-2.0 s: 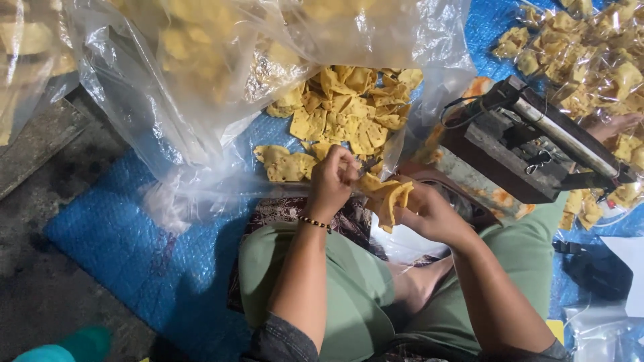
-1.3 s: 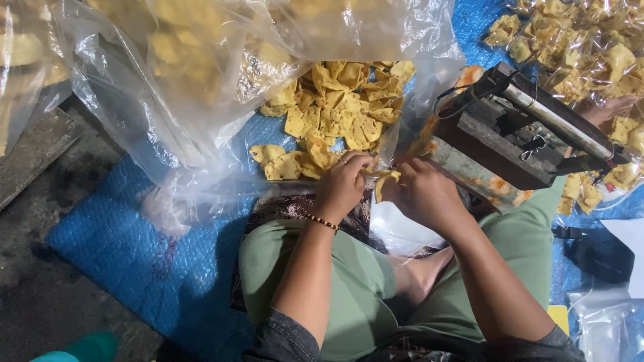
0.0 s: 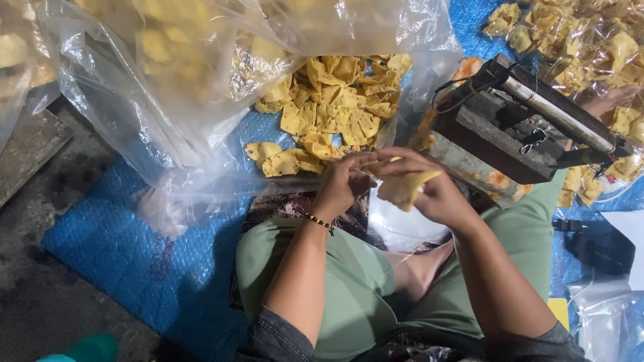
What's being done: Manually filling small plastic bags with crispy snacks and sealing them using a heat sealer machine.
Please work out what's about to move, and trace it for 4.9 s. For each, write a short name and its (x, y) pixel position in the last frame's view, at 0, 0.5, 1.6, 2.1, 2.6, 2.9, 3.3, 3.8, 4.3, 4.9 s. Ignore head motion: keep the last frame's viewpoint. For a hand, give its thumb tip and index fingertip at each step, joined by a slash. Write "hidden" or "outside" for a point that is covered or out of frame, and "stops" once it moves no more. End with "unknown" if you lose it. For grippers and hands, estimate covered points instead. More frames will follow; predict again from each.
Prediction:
small clear plastic bag: (382, 175) (394, 168) (377, 194) (392, 192) (410, 227) (405, 214) (402, 215) stops
handful of yellow chips: (404, 183) (422, 162) (373, 200) (386, 202) (403, 232) (397, 220) stops
few yellow chips: hidden hidden hidden hidden hidden hidden hidden (329, 149) (350, 152) (327, 151)
left hand: (368, 175)/(376, 157) (367, 176)/(378, 151) (358, 168)/(347, 130) (389, 212)/(388, 189) (395, 252)/(410, 222) (391, 239)/(410, 212) (388, 237)/(409, 214) stops
right hand: (390, 197)/(379, 173) (406, 172)/(397, 160) (405, 174)/(407, 172) (427, 167)/(424, 166) (342, 158)/(336, 147) (304, 162)/(317, 133) (324, 165)/(329, 148) (339, 149)/(340, 147) (362, 131)/(362, 130) (321, 165)/(321, 146)

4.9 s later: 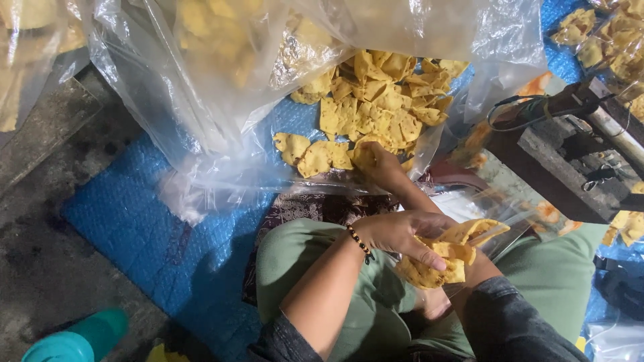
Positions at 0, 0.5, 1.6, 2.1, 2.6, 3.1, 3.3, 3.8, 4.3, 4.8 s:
small clear plastic bag: (453, 247) (444, 242) outside outside outside outside outside (605, 242) (562, 202) (575, 224)
handful of yellow chips: (445, 253) (438, 248) outside outside outside outside outside (605, 242) (557, 205) (570, 227)
few yellow chips: (368, 153) (366, 152) (488, 349) hidden hidden hidden hidden hidden hidden hidden
left hand: (436, 269)/(461, 241) (433, 262)/(455, 234) outside/(473, 316) outside outside outside/(522, 352) outside/(552, 357) (595, 217)/(590, 219) (564, 150)/(557, 150) (587, 180)/(573, 177)
right hand: (360, 167)/(362, 147) (368, 152)/(369, 141) (521, 346)/(516, 346) outside outside outside outside outside/(641, 238) (619, 190)/(616, 193) (623, 222)/(623, 215)

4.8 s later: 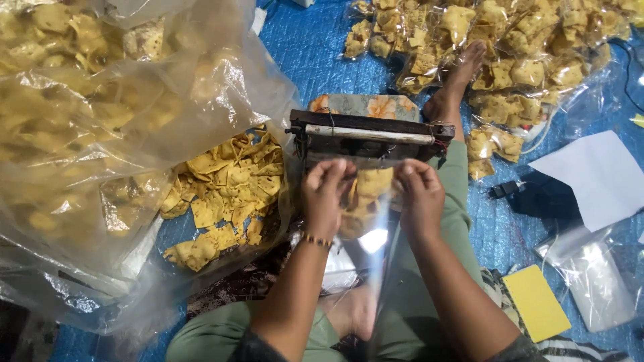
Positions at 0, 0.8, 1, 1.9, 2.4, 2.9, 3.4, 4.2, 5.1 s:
small clear plastic bag: (370, 193) (342, 358) outside hidden hidden hidden hidden hidden hidden
handful of yellow chips: (368, 197) (342, 358) outside hidden hidden hidden hidden hidden hidden
small clear plastic bag: hidden hidden hidden (342, 261) (354, 284) (353, 289) (346, 291) (247, 325) (204, 251)
left hand: (342, 162)/(342, 163) outside/(326, 317) outside (333, 283)/(322, 261) (341, 285)/(325, 255) (339, 281)/(323, 254) (341, 294)/(348, 286) (215, 329)/(203, 307) (196, 246)/(196, 240)
right hand: (405, 168)/(407, 162) outside/(343, 333) outside (352, 300)/(343, 289) (359, 296)/(351, 288) (362, 298)/(354, 291) (366, 292)/(368, 264) (358, 264)/(357, 242) (269, 193)/(238, 180)

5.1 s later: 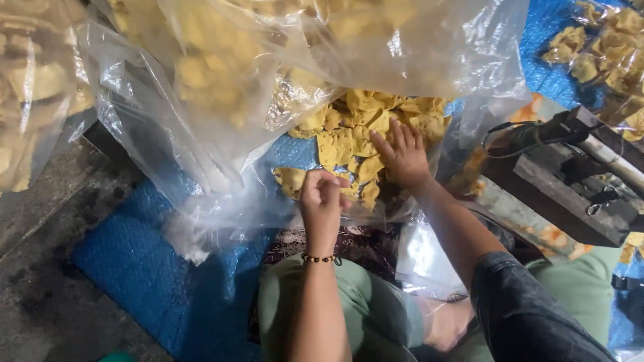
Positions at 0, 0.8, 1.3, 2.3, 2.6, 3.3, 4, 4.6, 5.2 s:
small clear plastic bag: (344, 193) (384, 193) (439, 217) (432, 221) (438, 212) (425, 209) (420, 215) (354, 181) (415, 229)
handful of yellow chips: (382, 141) (423, 195) (470, 216) (426, 213) (435, 206) (420, 207) (415, 217) (350, 180) (410, 228)
left hand: (336, 183)/(339, 176) (366, 198)/(375, 176) (415, 218)/(433, 200) (423, 227)/(436, 198) (419, 224)/(426, 187) (406, 213)/(414, 190) (439, 237)/(422, 174) (340, 178)/(331, 151) (430, 255)/(415, 193)
right hand: (384, 157)/(373, 128) (440, 219)/(425, 196) (486, 234)/(481, 212) (437, 226)/(446, 215) (452, 217)/(458, 213) (429, 230)/(436, 200) (440, 210)/(452, 214) (408, 179)/(389, 164) (473, 195)/(480, 180)

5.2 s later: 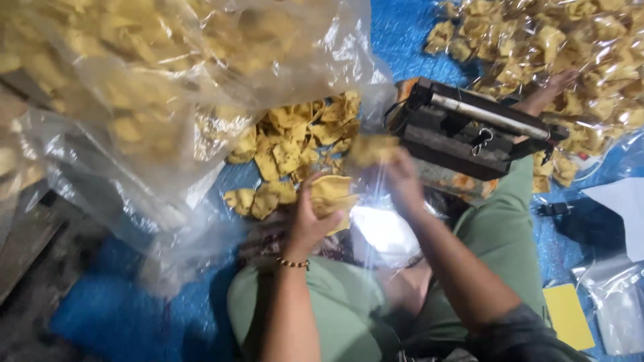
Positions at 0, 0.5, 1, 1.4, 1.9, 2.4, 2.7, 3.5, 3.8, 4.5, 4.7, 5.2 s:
small clear plastic bag: (334, 199) (400, 276) (414, 333) (437, 360) outside (461, 337) (463, 319) (500, 184) (460, 163) (463, 166) (487, 184) (450, 266)
handful of yellow chips: (331, 199) (399, 281) (416, 355) outside outside (459, 350) (464, 323) (499, 186) (456, 175) (457, 176) (482, 188) (452, 277)
flat yellow chip: (372, 151) (435, 250) (414, 304) (435, 334) outside (462, 334) (463, 277) (465, 174) (466, 147) (469, 152) (463, 172) (441, 247)
left hand: (350, 215)/(328, 173) (407, 297)/(388, 241) (402, 307)/(391, 283) (435, 319)/(427, 286) outside/(444, 328) (454, 337)/(453, 314) (434, 309)/(439, 314) (481, 171)/(481, 175) (448, 122)/(445, 124) (446, 124)/(445, 126) (479, 167)/(477, 170) (405, 257)/(406, 247)
right hand: (382, 163)/(384, 151) (460, 245)/(434, 229) (431, 321)/(419, 297) (448, 317)/(452, 313) (493, 334)/(482, 293) (481, 300)/(475, 292) (490, 299)/(498, 303) (535, 177)/(527, 174) (494, 139)/(494, 141) (502, 139)/(499, 139) (512, 162)/(530, 143) (476, 283)/(467, 245)

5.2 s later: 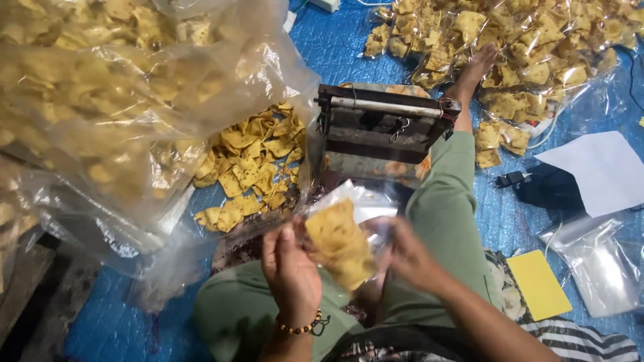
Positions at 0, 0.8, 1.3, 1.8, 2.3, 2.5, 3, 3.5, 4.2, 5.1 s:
small clear plastic bag: (342, 241) (486, 60) hidden hidden hidden hidden hidden hidden hidden hidden
handful of yellow chips: (344, 251) (486, 60) hidden hidden hidden hidden hidden hidden hidden hidden
small clear plastic bag: hidden hidden (357, 227) (354, 232) (344, 259) (353, 274) (401, 208) (313, 229) (310, 236) hidden
few yellow chips: hidden hidden hidden (221, 216) (221, 216) (221, 216) (221, 216) (221, 216) (223, 206) (217, 196)
left hand: (290, 236)/(291, 227) (333, 227)/(316, 207) (352, 252)/(341, 225) (336, 234)/(348, 226) (333, 255)/(333, 246) (335, 269)/(329, 231) (297, 266)/(286, 244) (281, 235)/(287, 223) (298, 229)/(304, 219) (304, 220)/(306, 217)
right hand: (375, 256)/(370, 223) (486, 173)/(503, 138) (380, 254)/(374, 236) (374, 240)/(381, 204) (353, 264)/(340, 227) (366, 237)/(363, 240) (414, 200)/(398, 192) (325, 217)/(319, 198) (247, 214)/(234, 197) (233, 207)/(219, 189)

